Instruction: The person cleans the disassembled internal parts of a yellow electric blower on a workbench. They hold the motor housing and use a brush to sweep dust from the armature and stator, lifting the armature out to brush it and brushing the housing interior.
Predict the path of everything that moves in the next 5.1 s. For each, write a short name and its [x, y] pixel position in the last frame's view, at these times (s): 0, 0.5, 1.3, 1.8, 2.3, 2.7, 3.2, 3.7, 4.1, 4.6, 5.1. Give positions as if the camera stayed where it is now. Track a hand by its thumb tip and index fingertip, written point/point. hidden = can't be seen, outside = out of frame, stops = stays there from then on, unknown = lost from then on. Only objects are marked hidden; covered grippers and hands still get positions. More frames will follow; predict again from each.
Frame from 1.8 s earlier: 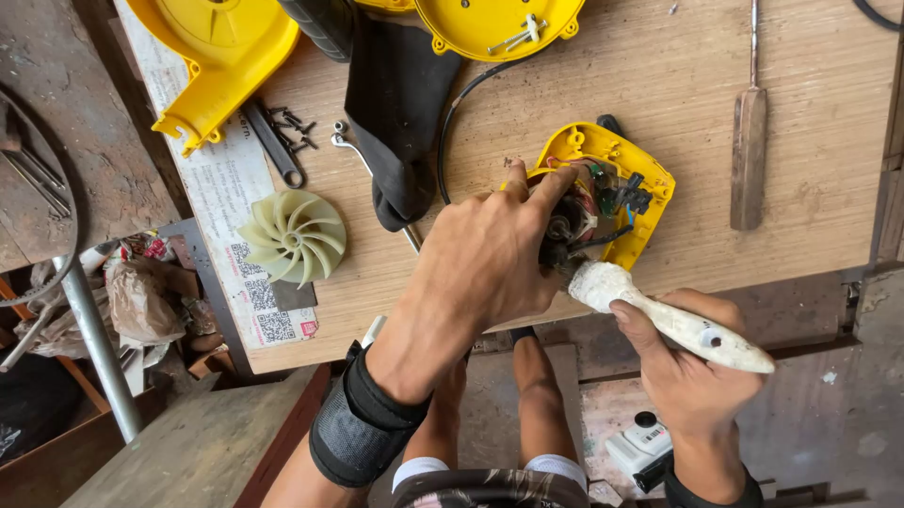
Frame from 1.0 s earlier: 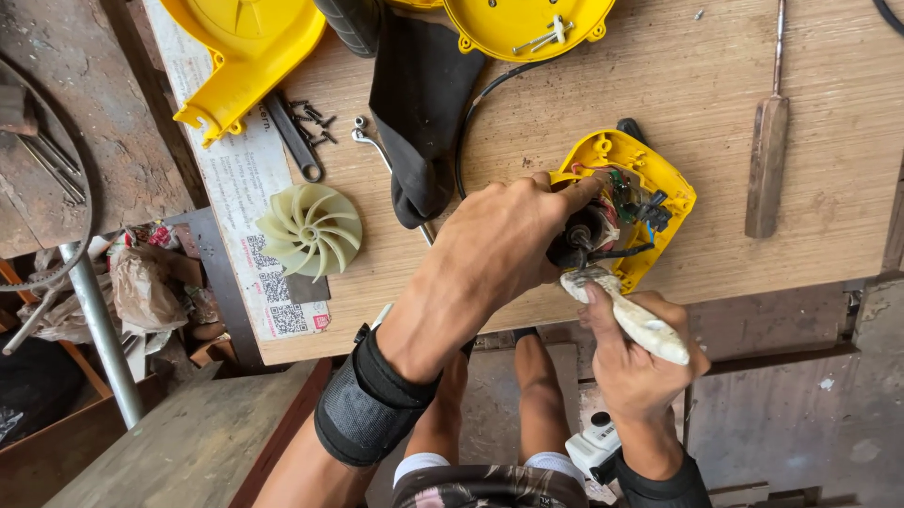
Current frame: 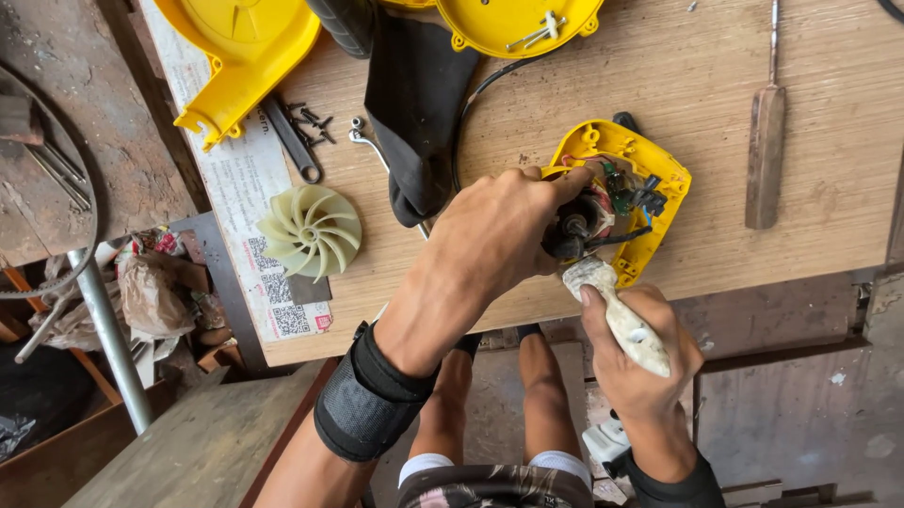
white-handled paintbrush: [616, 309] [693, 284] [765, 287] [720, 318] [827, 227] [798, 182] [774, 207] [761, 215] [772, 213] [770, 217] [774, 226]
yellow motor housing with handle: [616, 202] [621, 203] [643, 211] [643, 213] [655, 219] [657, 230] [656, 237] stops
motor stator with armature: [578, 224] [577, 222] [588, 225] [588, 228] [612, 226] [614, 228] [619, 229] stops
left hand: [555, 260]/[590, 165] [542, 259]/[593, 165] [551, 259]/[612, 177] [554, 266]/[612, 180] [588, 246]/[630, 175] [596, 271]/[643, 183] [596, 260]/[659, 188] [612, 252]/[662, 183] [595, 249]/[663, 191] [581, 240]/[652, 186] [604, 244]/[662, 189]
right hand: [586, 295]/[619, 297] [670, 266]/[694, 271] [734, 267]/[750, 264] [693, 310]/[711, 304] [793, 215]/[805, 217] [755, 195]/[780, 163] [741, 212]/[760, 198] [729, 211]/[755, 201] [743, 216]/[766, 200] [741, 219]/[758, 212] [751, 233]/[755, 231]

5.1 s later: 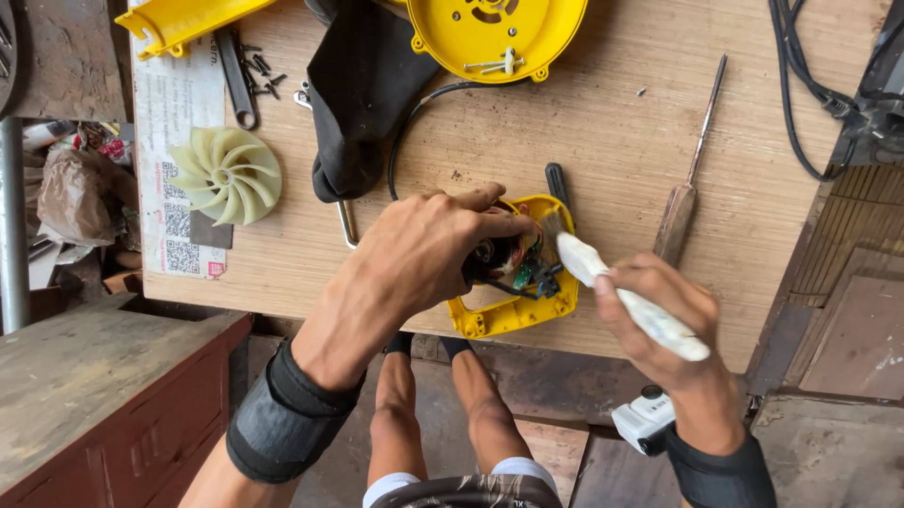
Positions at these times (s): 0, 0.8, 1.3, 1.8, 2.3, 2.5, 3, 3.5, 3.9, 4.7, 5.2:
white-handled paintbrush: [619, 288] [703, 323] [678, 413] [603, 465] [581, 450] [604, 435] [576, 374] [598, 406] [598, 359] [610, 302] [636, 280]
yellow motor housing with handle: [517, 268] [527, 275] [535, 255] [544, 241] [555, 243] [549, 250] [525, 254] [530, 249] [533, 258] [528, 276] [523, 278]
motor stator with armature: [489, 250] [491, 256] [486, 247] [499, 233] [503, 240] [498, 245] [485, 245] [489, 243] [488, 251] [492, 259] [493, 259]
left hand: [470, 260]/[530, 222] [458, 278]/[533, 231] [483, 287]/[512, 205] [495, 278]/[513, 188] [503, 282]/[520, 192] [497, 286]/[515, 203] [478, 286]/[502, 201] [477, 283]/[507, 201] [479, 290]/[518, 210] [480, 322]/[497, 197] [477, 308]/[500, 211]
right hand: [599, 289]/[602, 288] [687, 305]/[712, 300] [664, 397]/[685, 396] [596, 448]/[614, 450] [576, 446]/[602, 451] [593, 421]/[624, 423] [559, 359]/[571, 359] [585, 376]/[610, 391] [591, 342]/[605, 345] [598, 300]/[630, 289] [627, 277]/[653, 260]

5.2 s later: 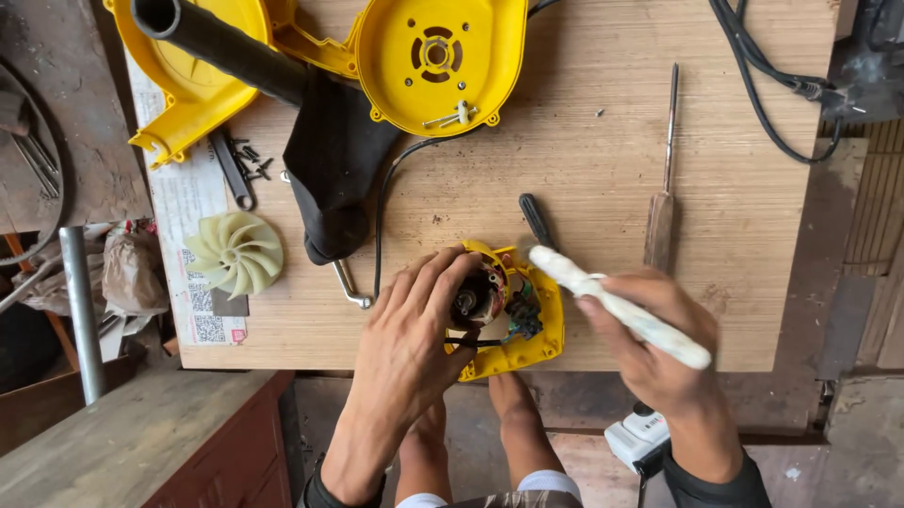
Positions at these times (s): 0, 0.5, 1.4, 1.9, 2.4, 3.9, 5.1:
white-handled paintbrush: [607, 299] [684, 335] [568, 292] [538, 277] [552, 257] [551, 246] [517, 284]
motor stator with armature: [473, 296] [468, 290] [477, 284] [479, 288] [481, 276] [486, 273] [485, 283]
left hand: [468, 343]/[469, 253] [480, 326]/[446, 255] [486, 315]/[443, 269] [485, 326]/[445, 269] [485, 316]/[448, 262] [489, 316]/[461, 261] [484, 321]/[455, 248]
right hand: [598, 297]/[619, 277] [643, 317]/[659, 310] [555, 306]/[564, 279] [534, 286]/[539, 267] [539, 259]/[538, 244] [539, 256]/[535, 233] [508, 319]/[486, 250]

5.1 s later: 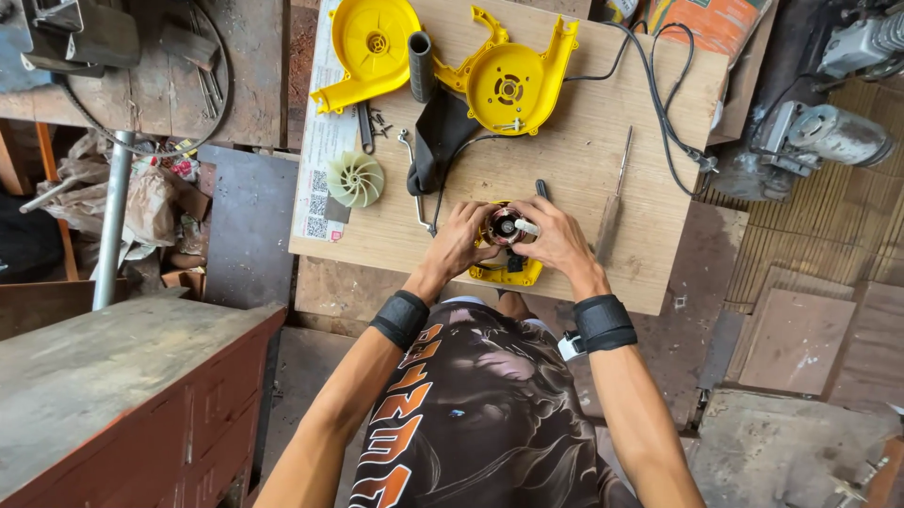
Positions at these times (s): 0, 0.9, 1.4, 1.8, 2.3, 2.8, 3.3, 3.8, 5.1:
white-handled paintbrush: [525, 227] [532, 229] [534, 228] [536, 229] [546, 229] [543, 231] [535, 234] [541, 235] [545, 239]
right hand: [516, 247]/[512, 205] [515, 250]/[516, 210] [517, 250]/[515, 211] [518, 250]/[518, 208] [524, 252]/[530, 208] [520, 252]/[528, 209] [515, 250]/[522, 208] [520, 252]/[527, 208] [525, 253]/[536, 210]

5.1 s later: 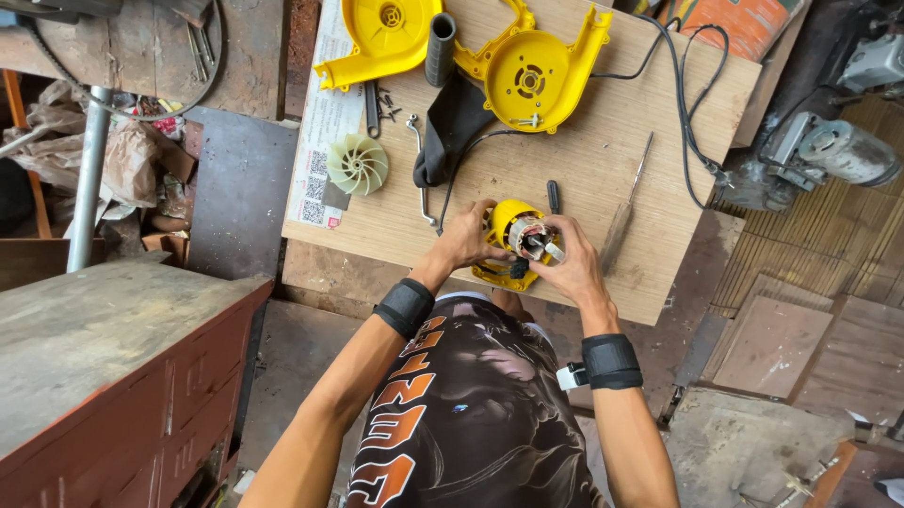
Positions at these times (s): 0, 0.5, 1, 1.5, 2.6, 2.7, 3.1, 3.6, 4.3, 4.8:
white-handled paintbrush: [554, 251] [551, 247] [552, 239] [552, 237] [544, 240] [548, 240] [552, 238] [563, 236] [569, 232] [544, 238]
left hand: [514, 263]/[491, 201] [510, 255]/[489, 220] [512, 250]/[489, 208] [513, 246]/[517, 203] [513, 251]/[517, 206] [512, 251]/[514, 204] [509, 254]/[514, 207] [518, 257]/[525, 204] [522, 257]/[529, 203] [508, 257]/[514, 212]
right hand: [531, 263]/[547, 221] [527, 260]/[546, 218] [527, 252]/[544, 213] [527, 251]/[538, 213] [520, 252]/[535, 211] [523, 253]/[534, 208] [526, 255]/[536, 216] [531, 255]/[547, 212] [537, 253]/[554, 209] [522, 260]/[530, 220]

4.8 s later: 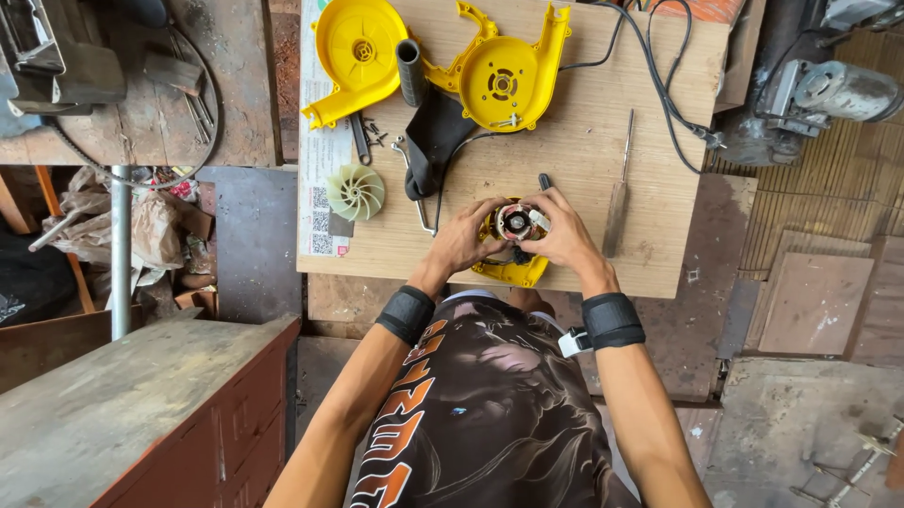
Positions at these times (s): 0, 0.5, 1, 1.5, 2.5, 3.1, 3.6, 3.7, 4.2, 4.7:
white-handled paintbrush: [540, 220] [540, 226] [542, 217] [547, 198] [548, 202] [551, 197] [544, 225] [542, 230] [539, 226] [538, 221]
motor stator with armature: [514, 223] [517, 223] [517, 217] [521, 203] [523, 205] [526, 202] [515, 226] stops
left hand: [508, 245]/[506, 201] [510, 245]/[503, 199] [511, 249]/[502, 195] [505, 238]/[506, 182] [504, 238]/[513, 183] [501, 236]/[508, 180] [496, 245]/[499, 203] [496, 249]/[497, 203] [502, 241]/[498, 198] [503, 242]/[500, 196]
right hand: [523, 245]/[523, 206] [523, 247]/[526, 205] [523, 242]/[528, 199] [520, 225]/[536, 183] [522, 227]/[540, 186] [522, 221]/[539, 190] [519, 255]/[525, 208] [518, 255]/[522, 210] [514, 250]/[522, 205] [514, 248]/[520, 203]

